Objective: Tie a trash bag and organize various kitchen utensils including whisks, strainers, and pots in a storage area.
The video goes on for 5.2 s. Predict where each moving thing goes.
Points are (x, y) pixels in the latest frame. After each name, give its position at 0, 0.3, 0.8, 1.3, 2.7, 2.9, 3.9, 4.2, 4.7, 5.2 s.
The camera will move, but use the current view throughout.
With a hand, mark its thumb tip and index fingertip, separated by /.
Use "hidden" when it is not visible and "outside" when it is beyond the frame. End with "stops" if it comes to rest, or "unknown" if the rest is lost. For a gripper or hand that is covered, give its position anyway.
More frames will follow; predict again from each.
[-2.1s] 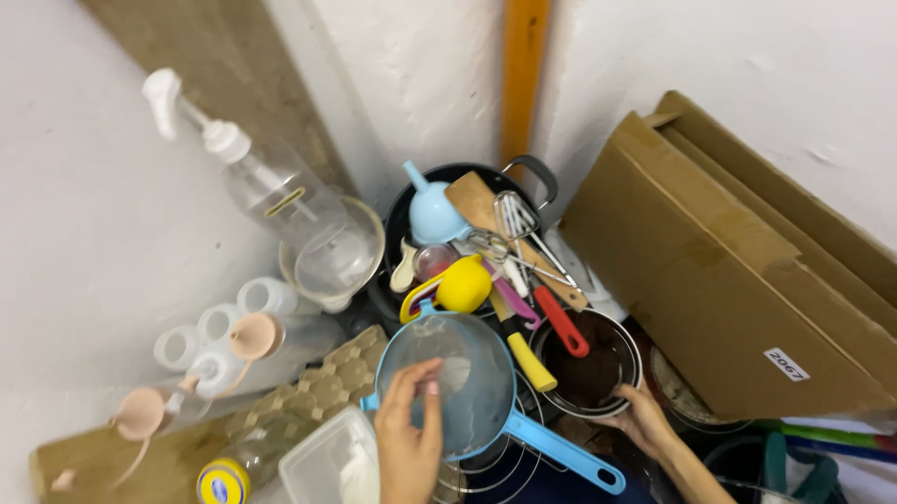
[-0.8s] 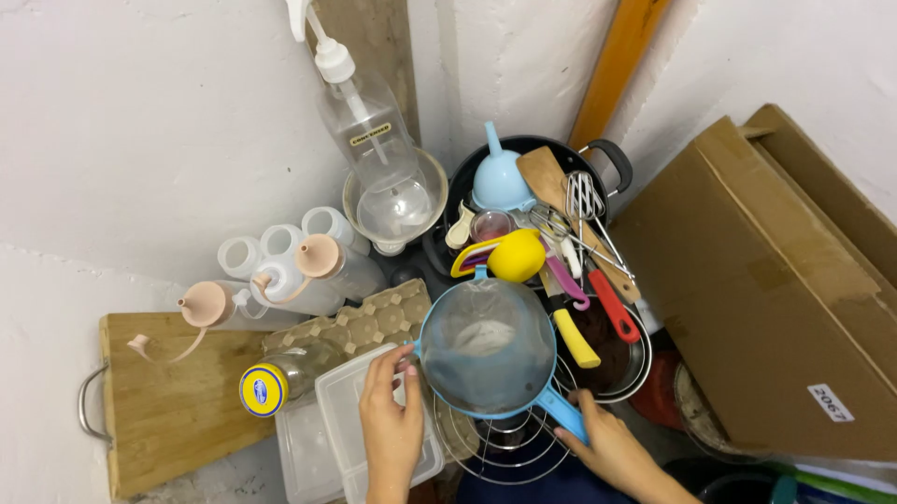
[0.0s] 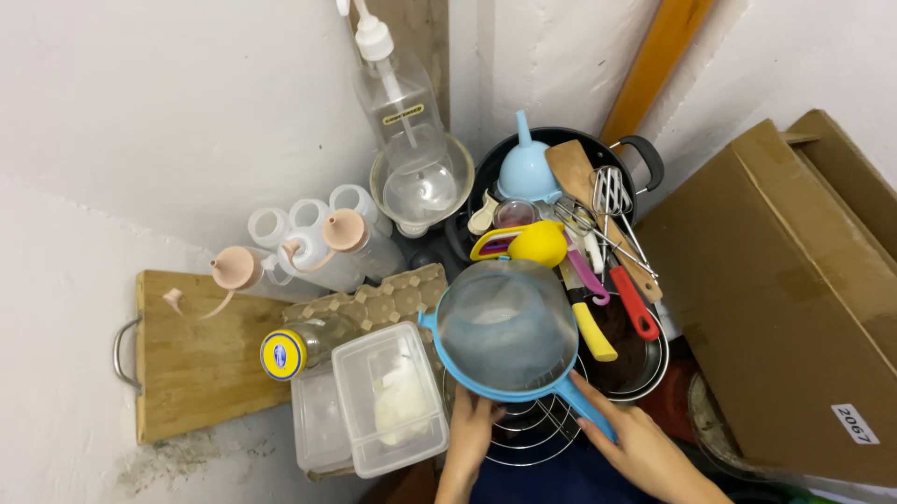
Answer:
mesh strainer with blue handle: (506, 330) (504, 327) (576, 266) (548, 298) (615, 322) stops
blue plastic bowl sieve: (505, 337) (504, 334) (440, 318) (309, 284) (464, 284) (500, 293) (690, 323) (701, 320) (703, 313) (754, 376)
steel pot with brown cloth inside: (621, 350) (621, 350) (621, 350) (621, 350) (613, 351) (620, 353) (656, 377) (662, 376) (689, 393) outside
left hand: (489, 393)/(478, 371) (464, 371)/(478, 355) (437, 383)/(435, 365) (391, 385)/(375, 362) (462, 381)/(443, 352) (477, 394)/(464, 365) (596, 395)/(597, 376) (599, 389)/(603, 375) (580, 385)/(593, 370) (636, 453)/(688, 464)
right hand: (578, 423)/(570, 364) (576, 426)/(571, 366) (624, 413)/(625, 362) (578, 420)/(575, 363) (638, 401)/(635, 394) (641, 405)/(635, 394) (648, 405)/(655, 410) (648, 406)/(645, 406) (722, 465)/(706, 445) outside

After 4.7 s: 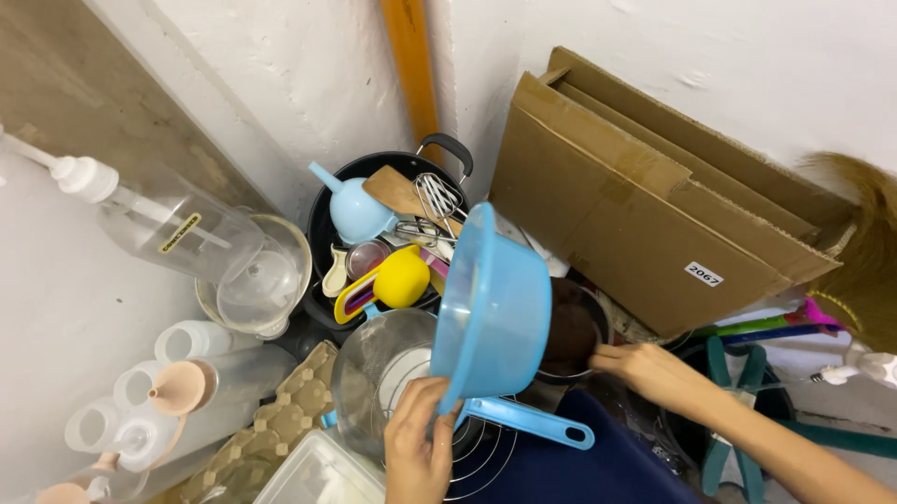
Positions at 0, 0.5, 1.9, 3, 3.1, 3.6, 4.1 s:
mesh strainer with blue handle: (392, 378) (392, 378) (392, 378) (354, 401) (352, 405) (351, 403) (256, 244)
blue plastic bowl sieve: (489, 311) (559, 349) (542, 335) (505, 318) (503, 320) (510, 341) (510, 341)
steel pot with brown cloth inside: (568, 329) (746, 245) (535, 333) (510, 331) stops
round wire rack: (451, 427) (451, 427) (451, 427) (451, 427) (451, 427) (451, 427) (421, 451)
left hand: (451, 405)/(453, 386) (528, 435)/(569, 423) (383, 416)/(388, 399) (344, 422)/(312, 405) (342, 425)/(307, 407) (315, 437)/(290, 419) (420, 446)/(387, 400)
right hand: (617, 377)/(599, 366) (778, 340)/(768, 322) (586, 384)/(567, 372) (528, 382)/(516, 347) (528, 384)/(515, 348) (508, 447)/(470, 402) (437, 347)/(411, 307)

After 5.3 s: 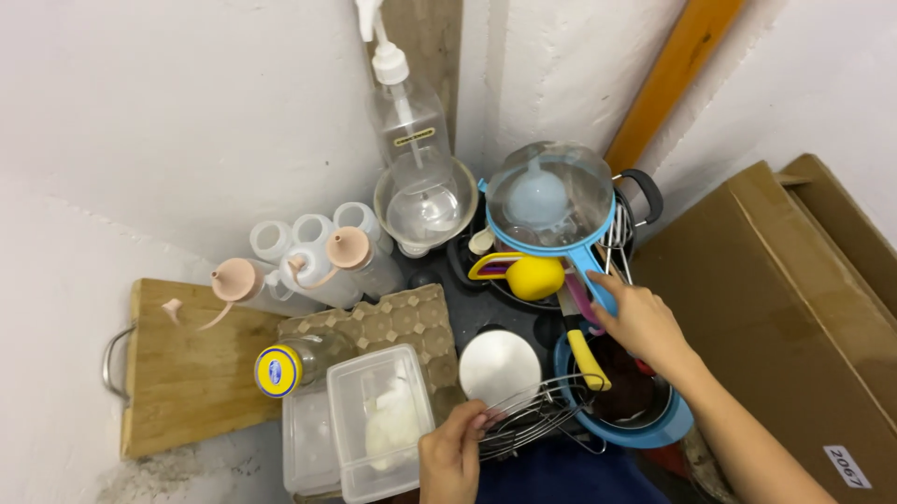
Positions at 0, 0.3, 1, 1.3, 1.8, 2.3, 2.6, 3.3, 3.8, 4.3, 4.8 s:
round wire rack: (526, 417) (481, 386) (571, 307) (382, 306) (302, 304) (292, 304) (288, 314) (323, 318) stops
glass jar with yellow lid: (300, 363) (300, 363) (300, 363) (300, 363) (286, 338) (276, 333) (281, 340) (292, 358) stops
steel saucepan with wire handle: (499, 371) (499, 371) (499, 371) (499, 371) (499, 371) (499, 371) (499, 371) (499, 371) (511, 358) (508, 358) (503, 351)
left hand: (478, 412)/(486, 405) (384, 413)/(395, 402) (460, 396)/(448, 366) (317, 396)/(284, 380) (313, 345)/(238, 330) (301, 339)/(242, 320) (305, 343)/(246, 323) (280, 357)/(211, 358) (341, 399)/(327, 381) (336, 402)/(335, 385) (350, 400)/(347, 382)
right hand: (593, 306)/(591, 272) (601, 319)/(591, 284) (614, 338)/(587, 316) (440, 311)/(427, 299) (349, 301)/(338, 276) (346, 306)/(339, 289) (342, 317)/(338, 294) (474, 375)/(448, 319) (546, 431)/(551, 408) (535, 413)/(537, 394) (524, 409)/(534, 396)

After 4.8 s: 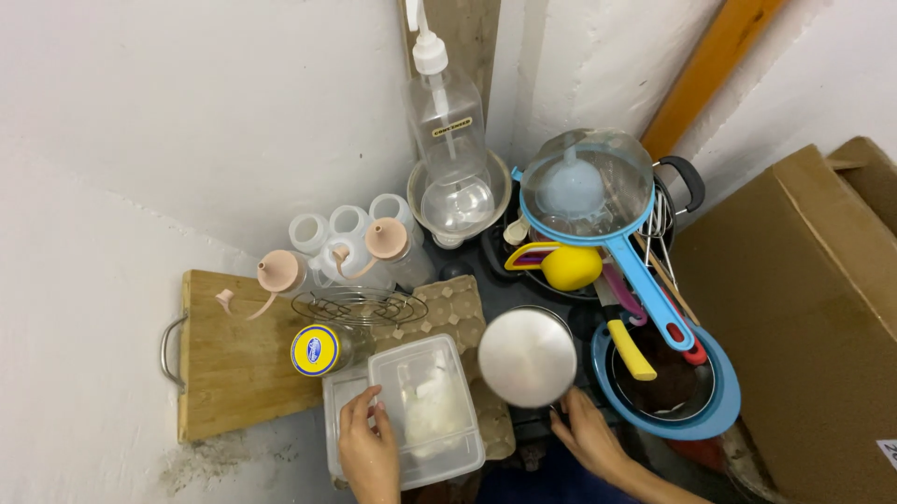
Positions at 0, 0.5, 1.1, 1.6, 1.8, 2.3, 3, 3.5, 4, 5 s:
mesh strainer with blue handle: (587, 188) (587, 188) (587, 188) (587, 188) (587, 188) (555, 212) (587, 138) (571, 87) (575, 153) (587, 188)
steel saucepan with wire handle: (528, 357) (506, 331) (505, 354) (555, 295) (716, 255) outside (776, 206) (601, 149) (575, 170) (581, 177)
left hand: (380, 405)/(378, 386) (434, 387)/(418, 360) (482, 386)/(434, 337) (475, 315)/(510, 289) (589, 287)/(598, 267) (617, 295)/(604, 291) (610, 213)/(610, 217) (588, 208)/(586, 201) (591, 249)/(584, 247) (564, 334)/(551, 316)
right hand: (553, 416)/(564, 403) (538, 404)/(563, 402) (542, 440)/(542, 428) (675, 475)/(617, 395) (758, 456)/(702, 402) (788, 429)/(778, 393) (739, 337)/(758, 309) (617, 235)/(637, 206) (593, 281)/(612, 251) (711, 406)/(710, 390)

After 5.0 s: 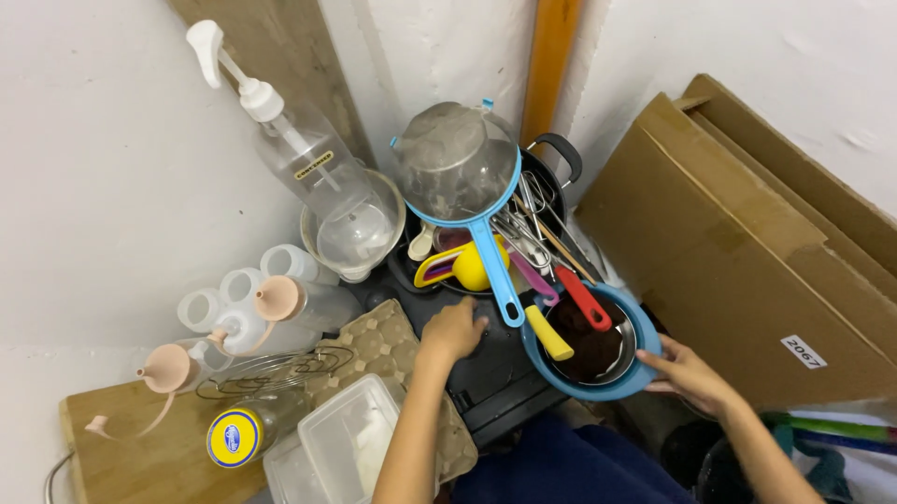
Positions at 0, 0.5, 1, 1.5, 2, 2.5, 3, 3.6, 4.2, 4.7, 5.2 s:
blue plastic bowl sieve: (591, 343) (541, 369) (470, 357) (527, 246) stops
steel pot with brown cloth inside: (589, 340) (541, 366) (468, 354) stops
left hand: (484, 316)/(472, 300) (461, 353)/(450, 325) (422, 388)/(400, 362) outside (457, 401)/(458, 379) outside outside outside outside unknown
right hand: (642, 351)/(643, 334) (589, 376)/(584, 361) (511, 371)/(511, 362) (537, 397)/(554, 407) (506, 498)/(474, 463) outside outside outside outside outside outside

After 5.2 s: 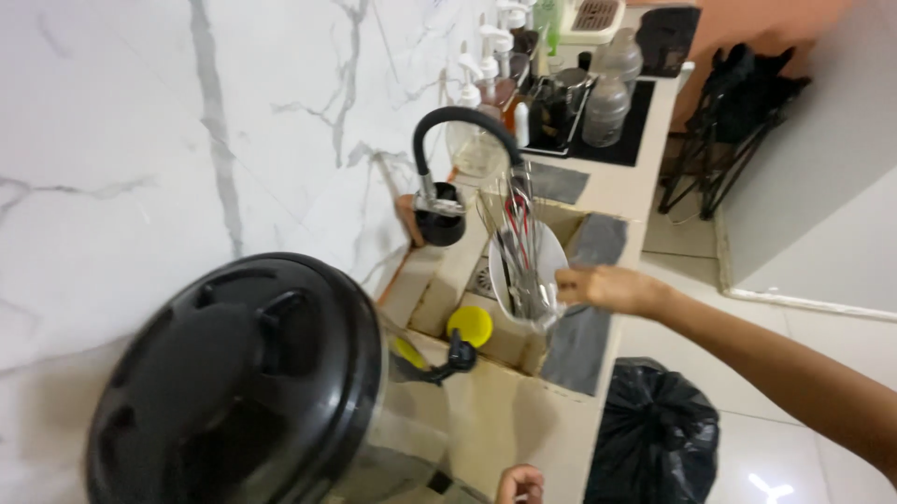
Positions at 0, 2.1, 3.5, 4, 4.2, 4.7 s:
left hand: (538, 481)/(534, 471) outside unknown

